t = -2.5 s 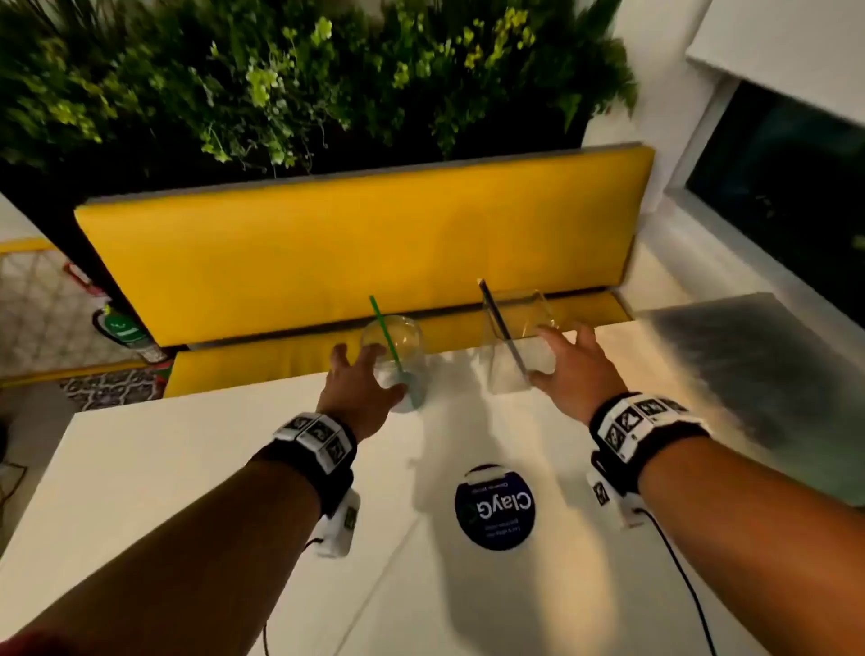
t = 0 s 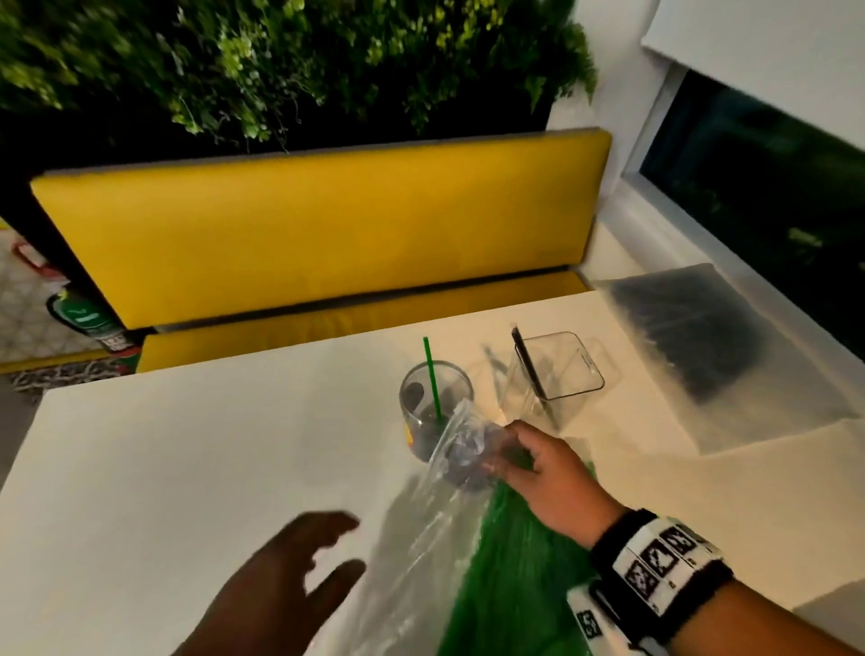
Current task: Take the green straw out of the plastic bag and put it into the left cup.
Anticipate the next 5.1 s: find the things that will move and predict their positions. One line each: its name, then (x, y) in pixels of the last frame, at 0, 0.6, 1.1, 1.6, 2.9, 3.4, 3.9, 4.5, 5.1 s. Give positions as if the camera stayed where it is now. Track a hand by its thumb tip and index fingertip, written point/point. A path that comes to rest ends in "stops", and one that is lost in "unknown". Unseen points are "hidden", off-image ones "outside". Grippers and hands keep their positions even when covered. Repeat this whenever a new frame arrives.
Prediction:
clear plastic bag for green straws: hidden (541, 504) (543, 464) (535, 477) (548, 560) (558, 566) (517, 557) (509, 552) (500, 543)
bunch of green straws: hidden hidden hidden hidden hidden hidden hidden (520, 478) (535, 496)

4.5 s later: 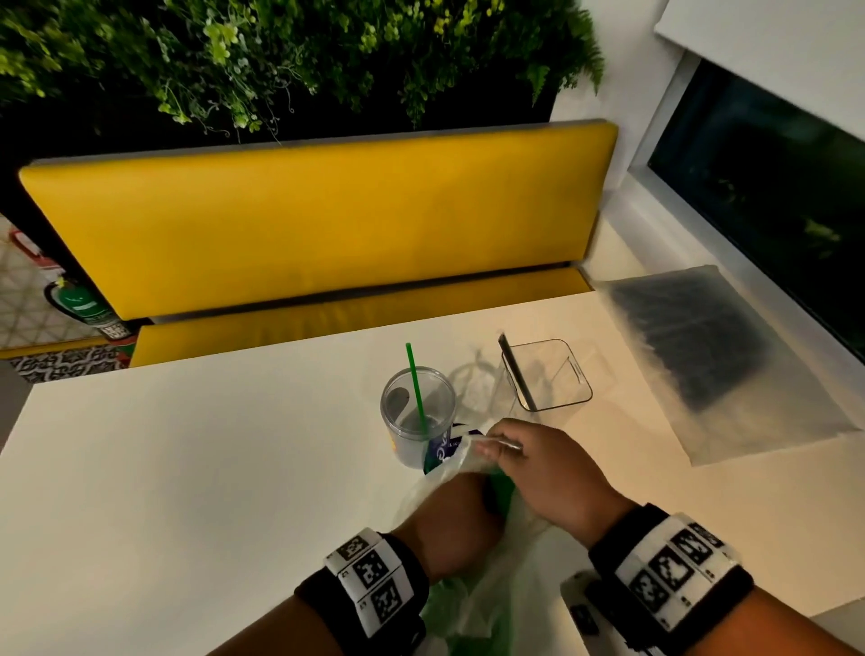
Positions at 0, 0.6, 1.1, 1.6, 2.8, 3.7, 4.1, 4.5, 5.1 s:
clear plastic bag for green straws: (480, 575) (472, 563) (470, 543) (465, 543) (468, 570) (451, 552) stops
bunch of green straws: (499, 494) (510, 516) (398, 349) (421, 385) (421, 385) hidden hidden hidden hidden
bunch of green straws: hidden hidden hidden hidden (497, 505) (381, 344) hidden hidden hidden
left hand: (491, 507)/(486, 523) (509, 547)/(519, 529) (426, 311)/(426, 307) (401, 365)/(348, 309) (496, 529)/(500, 524) (388, 298)/(383, 292) (435, 384)/(388, 327) (468, 390)/(455, 353) (440, 351)/(425, 342)
right hand: (477, 442)/(488, 458) (503, 465)/(506, 479) (503, 463)/(513, 481) (500, 462)/(506, 476) (479, 467)/(482, 467) (488, 461)/(494, 484) (491, 466)/(503, 495) (485, 470)/(494, 497) (490, 476)/(503, 503)

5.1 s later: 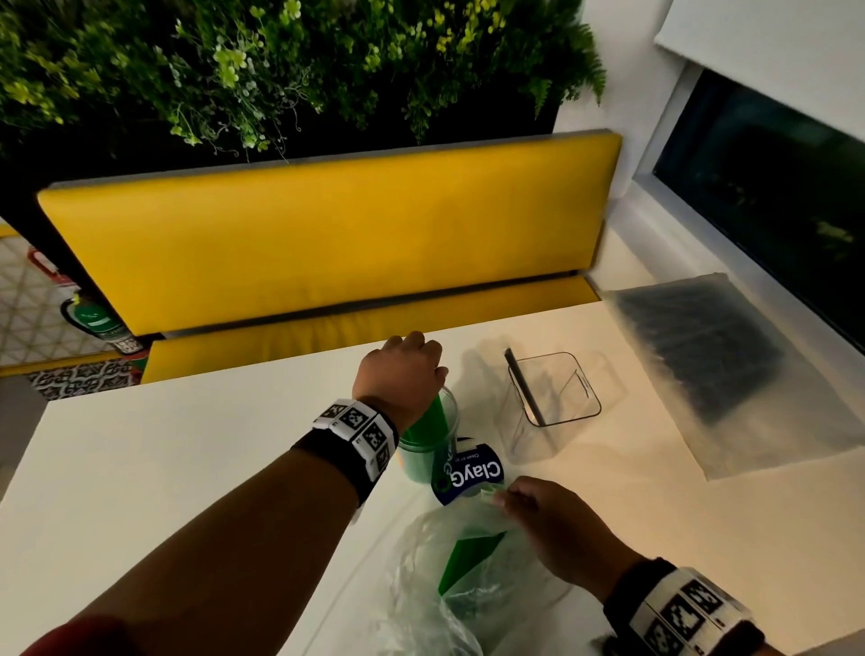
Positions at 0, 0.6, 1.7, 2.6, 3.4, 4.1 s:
clear plastic bag for green straws: (466, 575) (478, 593) (490, 606) (439, 562) stops
bunch of green straws: hidden hidden (471, 517) (411, 386) hidden hidden
left hand: (446, 366)/(431, 356) (491, 549)/(496, 550) (507, 539)/(503, 529) (441, 417)/(409, 342) (434, 370)/(435, 372) (464, 393)/(452, 347)
right hand: (498, 494)/(512, 521) (469, 510)/(465, 496) (505, 493)/(498, 487) (452, 486)/(447, 456) (447, 456)/(444, 452) (447, 480)/(462, 414)

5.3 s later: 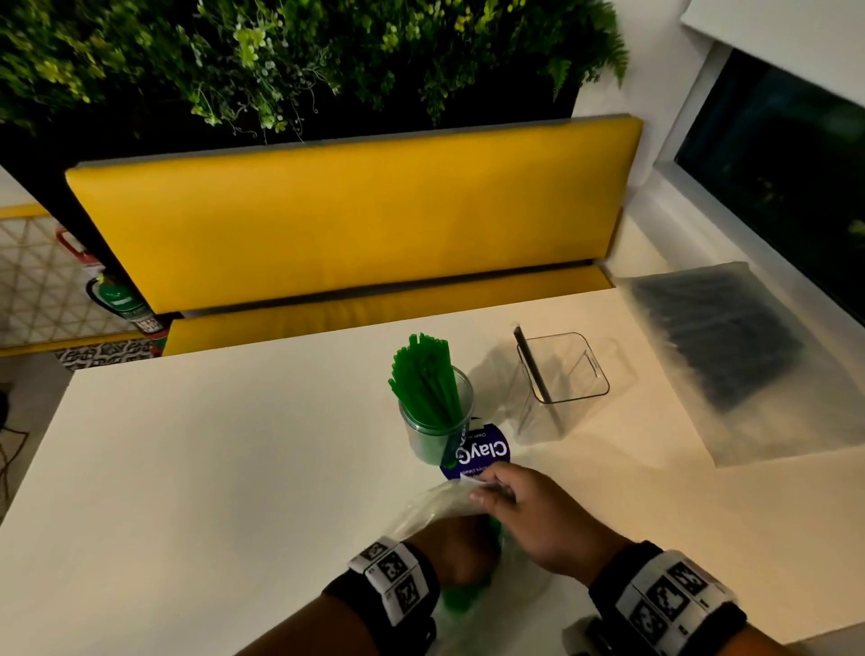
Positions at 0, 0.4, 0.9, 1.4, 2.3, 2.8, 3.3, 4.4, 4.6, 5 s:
clear plastic bag for green straws: (473, 568) (489, 566) (455, 538) (455, 538) (455, 538) (455, 538) (455, 538) (469, 554) (469, 555) (463, 551)
bunch of green straws: (480, 555) (501, 495) (380, 324) (396, 329) hidden hidden hidden hidden hidden hidden
left hand: (480, 552)/(472, 559) (506, 518)/(500, 519) (415, 308)/(406, 299) (427, 315)/(417, 314) (493, 382)/(497, 344) (465, 314)/(464, 266) (472, 364)/(458, 351) (480, 534)/(471, 498) (484, 543)/(499, 515) (518, 541)/(513, 542)
right hand: (470, 492)/(471, 491) (513, 458)/(501, 460) (475, 452)/(475, 415) (455, 433)/(458, 421) (456, 421)/(459, 416) (456, 426)/(457, 421) (458, 427)/(461, 426) (544, 524)/(539, 531) (505, 527)/(493, 528) (509, 524)/(503, 521)

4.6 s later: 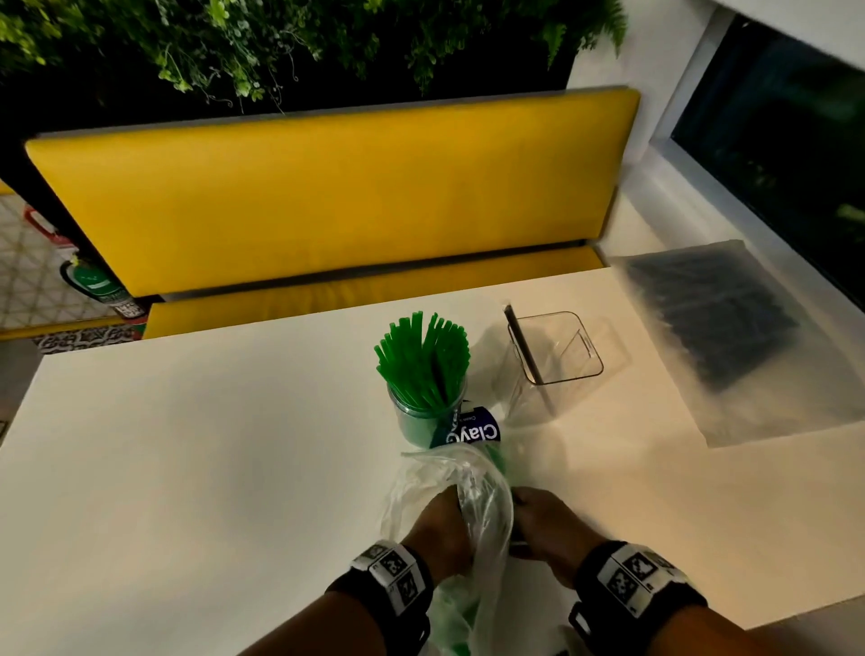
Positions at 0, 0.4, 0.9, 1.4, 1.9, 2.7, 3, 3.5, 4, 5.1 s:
clear plastic bag for green straws: (457, 541) (450, 537) (453, 531) (520, 518) (468, 501) (444, 505) stops
bunch of green straws: hidden (480, 504) (455, 512) (455, 477) (298, 330) (354, 299) (352, 291) (370, 362) (351, 316) (343, 309)
left hand: (473, 528)/(489, 499) (507, 526)/(502, 528) (456, 500)/(467, 490) (501, 500)/(506, 486) (349, 325)/(351, 307) (378, 267)/(376, 266) (369, 251)/(370, 252) (377, 309)/(367, 301) (341, 274)/(332, 273) (355, 275)/(355, 275)
right hand: (495, 512)/(482, 512) (499, 509)/(492, 505) (506, 482)/(506, 428) (556, 492)/(556, 483) (510, 429)/(508, 410) (460, 409)/(455, 404) (457, 409)/(456, 402) (456, 409)/(455, 405) (452, 405)/(460, 409) (444, 377)/(476, 402)

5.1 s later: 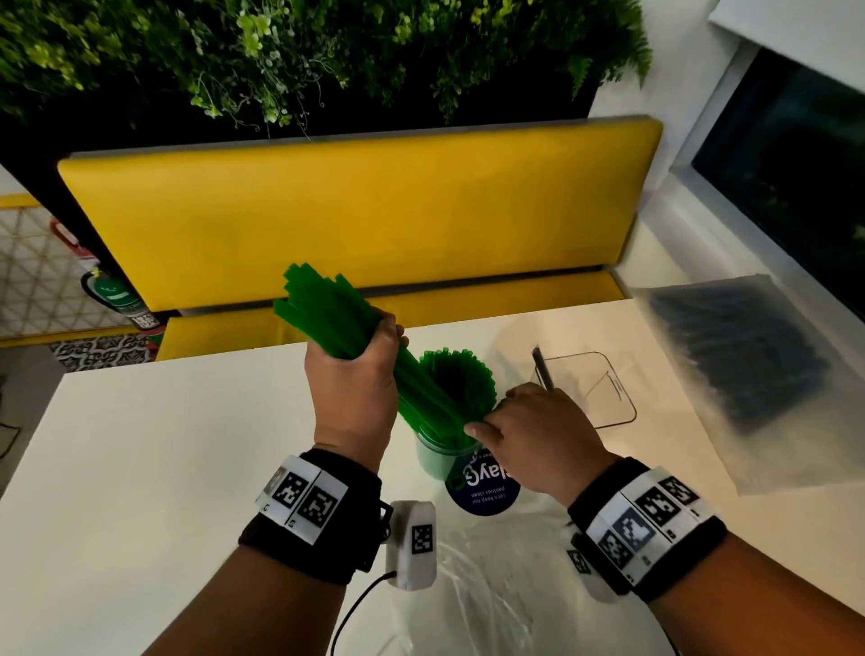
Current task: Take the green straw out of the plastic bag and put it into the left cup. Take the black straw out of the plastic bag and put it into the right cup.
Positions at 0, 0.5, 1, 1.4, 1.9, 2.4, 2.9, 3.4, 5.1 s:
bunch of green straws: (374, 354) (435, 354) (411, 336) (448, 371) hidden hidden hidden hidden hidden
left hand: (387, 320)/(387, 320) (467, 347)/(451, 341) (434, 315)/(419, 332) (481, 379)/(459, 362) (510, 347)/(496, 290) (504, 387)/(495, 378) (490, 447)/(490, 381) (489, 406)/(483, 379) unknown
right hand: (471, 422)/(503, 447) (468, 431)/(481, 431) (457, 430)/(475, 433) (461, 427)/(470, 427) (461, 426)/(472, 431) (467, 437)/(475, 432) (455, 451)/(471, 433) (458, 446)/(471, 429) unknown

